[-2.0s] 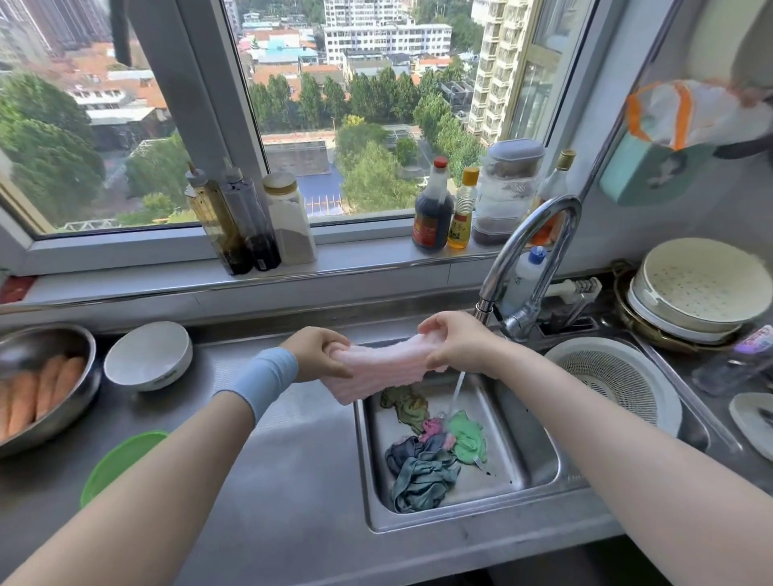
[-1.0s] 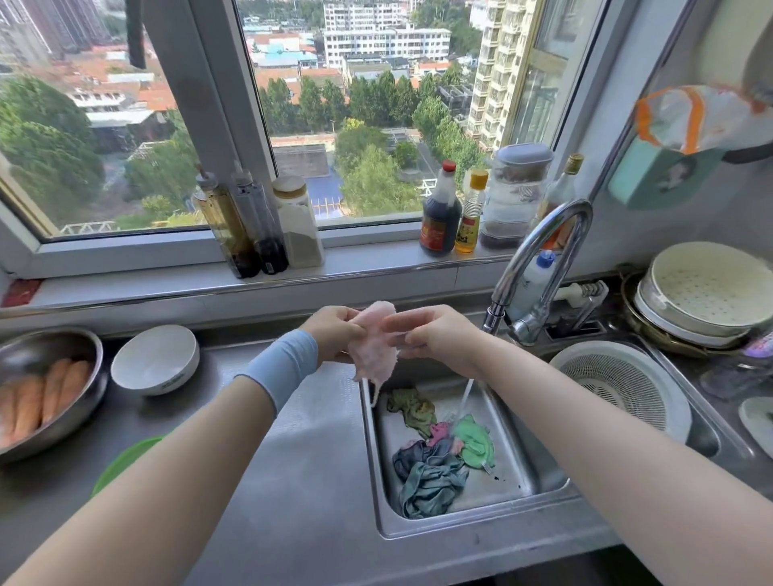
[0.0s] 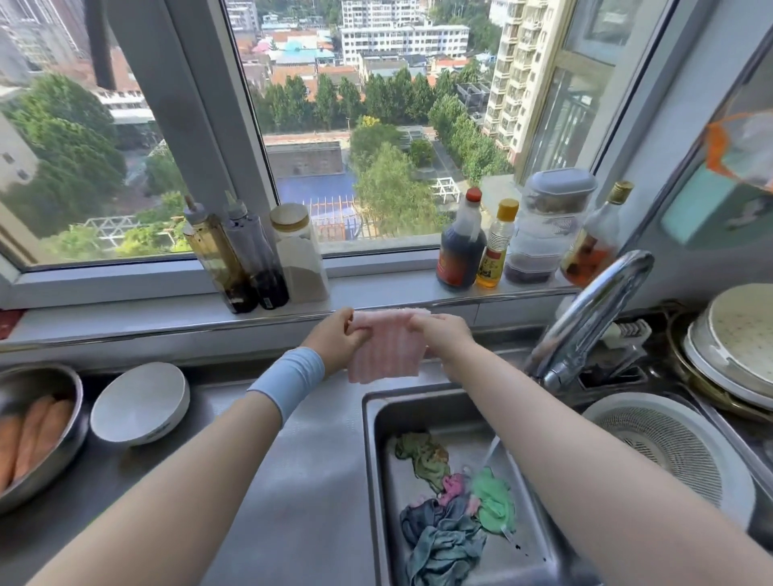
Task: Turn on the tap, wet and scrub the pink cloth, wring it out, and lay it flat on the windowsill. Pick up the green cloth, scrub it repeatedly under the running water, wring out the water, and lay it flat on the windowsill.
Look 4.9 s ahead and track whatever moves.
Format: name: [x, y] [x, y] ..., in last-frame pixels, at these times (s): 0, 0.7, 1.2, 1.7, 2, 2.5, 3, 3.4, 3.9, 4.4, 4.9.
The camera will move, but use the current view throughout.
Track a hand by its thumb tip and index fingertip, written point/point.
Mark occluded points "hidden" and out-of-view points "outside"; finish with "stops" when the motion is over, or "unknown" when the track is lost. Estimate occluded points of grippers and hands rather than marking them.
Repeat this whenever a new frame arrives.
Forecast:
pink checked cloth: [386, 344] [387, 282] [391, 289] stops
light green cloth: [493, 501] [493, 501] [493, 501] [489, 488] [486, 502] [475, 501] [472, 478] [475, 441] [474, 459] [476, 456] [470, 452]
left hand: [369, 330]/[357, 335] [379, 303]/[381, 277] [390, 337]/[390, 324] [435, 483]/[438, 468] [447, 512]/[450, 489] [468, 492]/[462, 466] [482, 457]/[471, 459] [496, 448]/[485, 411] [502, 430]/[490, 429] [493, 436]/[486, 431] [506, 418]/[508, 427]
right hand: [406, 322]/[413, 323] [399, 299]/[399, 271] [399, 339]/[399, 328] [487, 524]/[480, 530] [501, 522]/[497, 490] [488, 494]/[491, 495] [490, 460]/[498, 460] [505, 429]/[504, 422] [498, 429]/[523, 442] [507, 438]/[509, 440] [493, 471]/[498, 452]

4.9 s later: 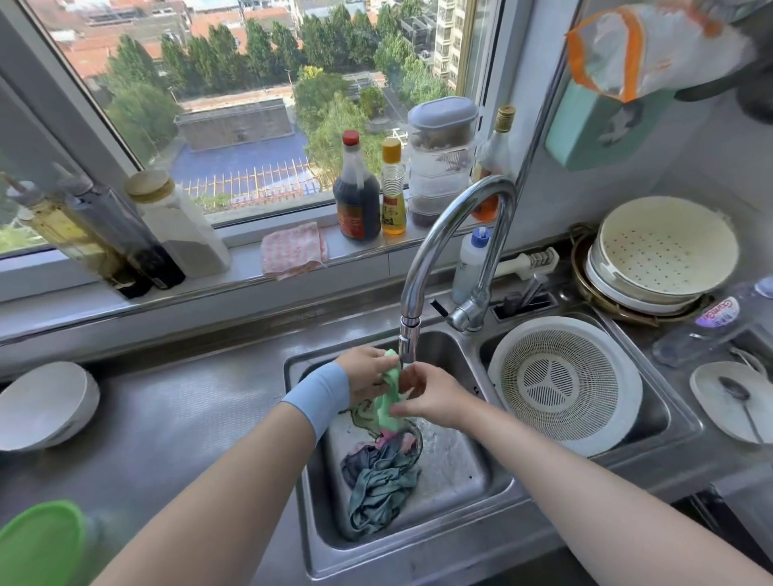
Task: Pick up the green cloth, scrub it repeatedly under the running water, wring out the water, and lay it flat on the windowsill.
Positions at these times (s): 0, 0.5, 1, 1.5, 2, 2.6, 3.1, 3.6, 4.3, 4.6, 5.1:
light green cloth: [389, 396] [411, 411] [397, 402] [404, 405] [399, 399] [399, 388] [405, 393] [398, 388] [402, 381] [405, 379] [408, 377]
left hand: [400, 360]/[402, 368] [401, 366]/[393, 373] [397, 384]/[394, 369] [400, 367]/[404, 378] [380, 402]/[387, 383] [394, 392]/[387, 383] [407, 377]/[410, 368] [400, 374]/[391, 379] [410, 373]/[409, 361] [411, 371]/[410, 370] [418, 368]/[415, 366]
right hand: [388, 411]/[398, 392] [392, 391]/[404, 387] [398, 374]/[395, 375] [401, 386]/[399, 381] [405, 378]/[400, 373] [410, 367]/[404, 373] [393, 373]/[395, 367] [408, 393]/[396, 361] [446, 324]/[443, 304] [432, 306]/[436, 310] [440, 299]/[444, 306]

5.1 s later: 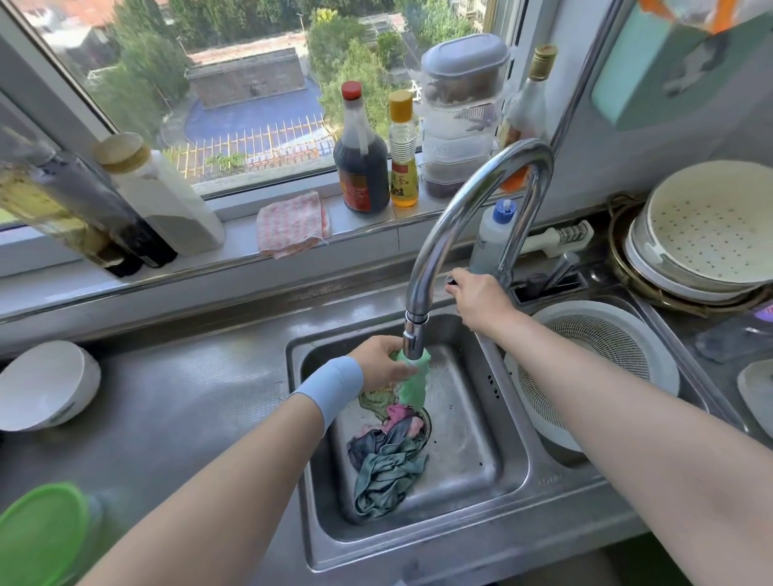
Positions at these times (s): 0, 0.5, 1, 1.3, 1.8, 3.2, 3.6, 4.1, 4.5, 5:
light green cloth: [413, 379] [415, 377] [406, 381] [404, 385] [410, 383] [405, 389] [410, 393] [408, 397] [414, 378] [411, 386]
tap lever handle: [453, 283] [458, 283] [459, 292] [459, 292] [459, 292] [463, 286] [463, 294] stops
left hand: [426, 363]/[423, 361] [419, 365]/[418, 364] [406, 376]/[415, 364] [398, 390]/[409, 337] [402, 375]/[408, 341] [414, 363]/[396, 373] [413, 372]/[409, 380] [398, 358]/[414, 376] [401, 348]/[413, 365] [402, 360]/[406, 370]
right hand: [454, 283]/[459, 291] [453, 288]/[454, 286] [409, 385]/[409, 382] [398, 367]/[416, 373] [396, 357]/[391, 361] [464, 292]/[452, 286] [436, 374]/[421, 353] [401, 385]/[390, 380] [415, 374]/[399, 379] [421, 397]/[409, 391]

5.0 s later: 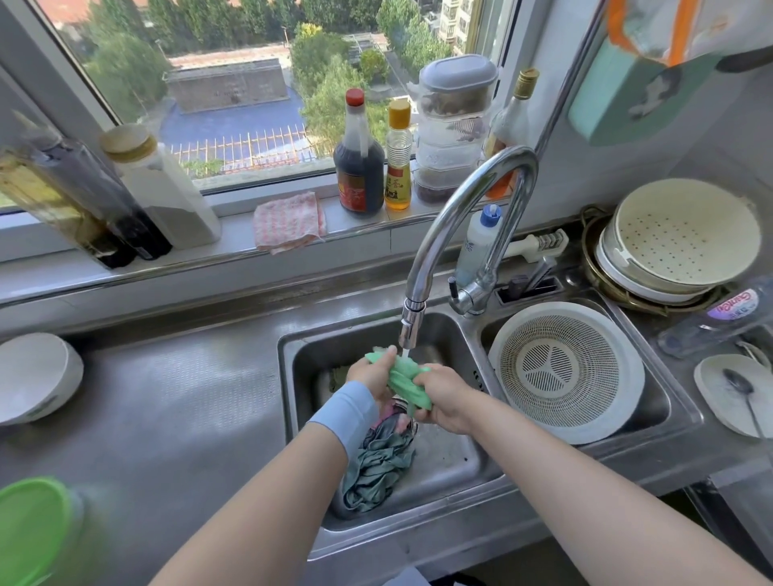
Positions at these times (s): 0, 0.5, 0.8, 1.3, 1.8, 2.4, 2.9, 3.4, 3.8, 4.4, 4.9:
light green cloth: [403, 377] [403, 394] [397, 395] [407, 371] [403, 369] [405, 370] [402, 380] [399, 381] [390, 389] [386, 395] [397, 375]
left hand: [396, 352]/[399, 362] [402, 385]/[411, 354] [408, 368]/[400, 377] [408, 367]/[401, 366] [400, 367]/[404, 355] [393, 349]/[380, 344] [405, 356]/[390, 377] [382, 379]/[389, 365] [390, 360]/[386, 369] [396, 372]/[402, 370] [355, 335]/[362, 338]
right hand: [414, 387]/[402, 381] [384, 349]/[387, 361] [406, 367]/[409, 372] [417, 352]/[424, 349] [399, 341]/[396, 347] [397, 374]/[413, 344] [398, 359]/[390, 365] [388, 354]/[387, 358] [412, 380]/[407, 382] [405, 381]/[388, 353] [404, 375]/[419, 377]

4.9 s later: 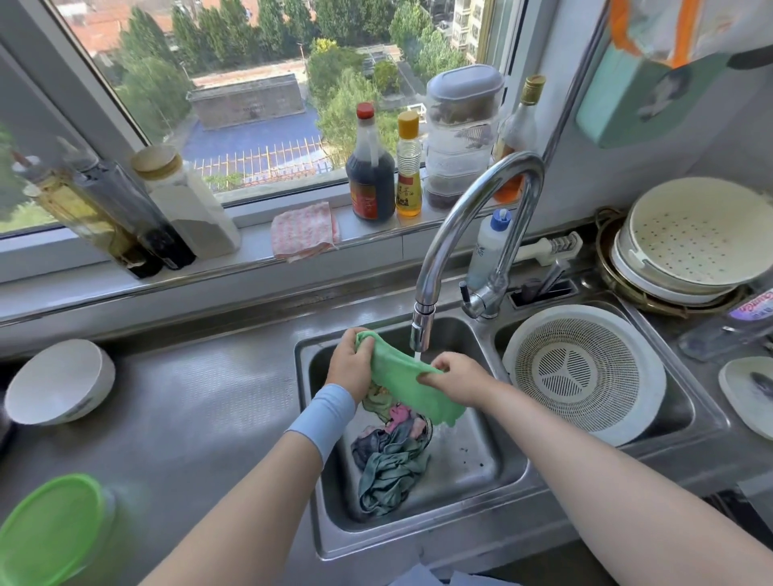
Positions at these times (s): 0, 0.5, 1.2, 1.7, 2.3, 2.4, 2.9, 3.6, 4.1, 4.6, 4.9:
light green cloth: [409, 378] [416, 374] [403, 381] [423, 376] [428, 366] [424, 368] [405, 370] [411, 377] [412, 381] [413, 362] [412, 368]
left hand: [369, 339]/[375, 342] [414, 381]/[414, 369] [382, 332]/[388, 332] [408, 370]/[414, 379] [415, 372]/[422, 372] [404, 368]/[410, 376] [391, 349]/[406, 355] [407, 373]/[403, 336] [408, 352]/[409, 370] [407, 363]/[407, 357] [410, 368]/[408, 356]
right hand: [417, 379]/[432, 380] [418, 352]/[406, 348] [421, 369]/[416, 380] [427, 359]/[418, 353] [430, 353]/[420, 349] [431, 355]/[422, 349] [411, 371]/[413, 350] [428, 361]/[402, 355] [421, 375]/[416, 364] [413, 374]/[414, 346] [447, 336]/[440, 327]

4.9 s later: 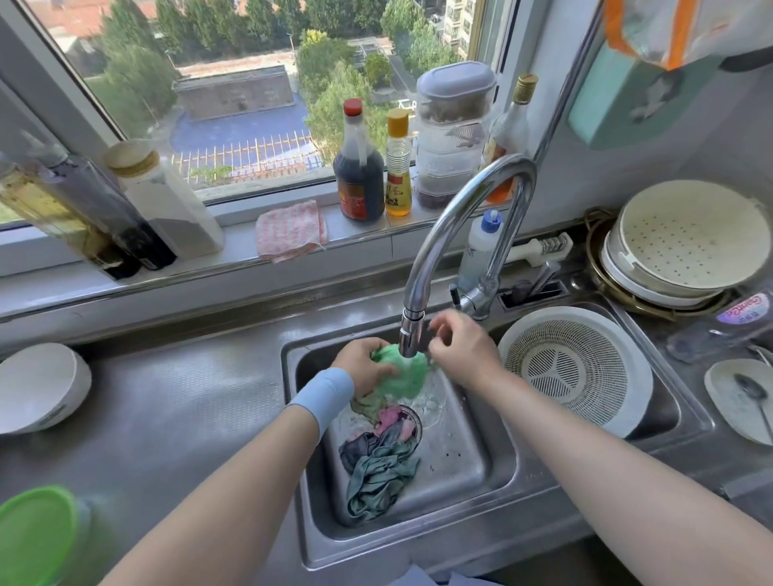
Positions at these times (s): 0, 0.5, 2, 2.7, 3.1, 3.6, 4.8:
light green cloth: [401, 372] [397, 379] [396, 369] [406, 378] [404, 385] [389, 395] [312, 374]
left hand: [398, 372]/[397, 360] [398, 378]/[401, 366] [405, 369]/[397, 368] [397, 360]/[400, 382] [388, 382]/[395, 377] [384, 363]/[388, 370] [334, 343]/[353, 351]
right hand: [436, 340]/[430, 330] [459, 294]/[450, 288] [395, 379]/[395, 362] [409, 371]/[405, 370] [413, 357]/[408, 374] [378, 427]/[381, 396] [334, 388]/[326, 387]

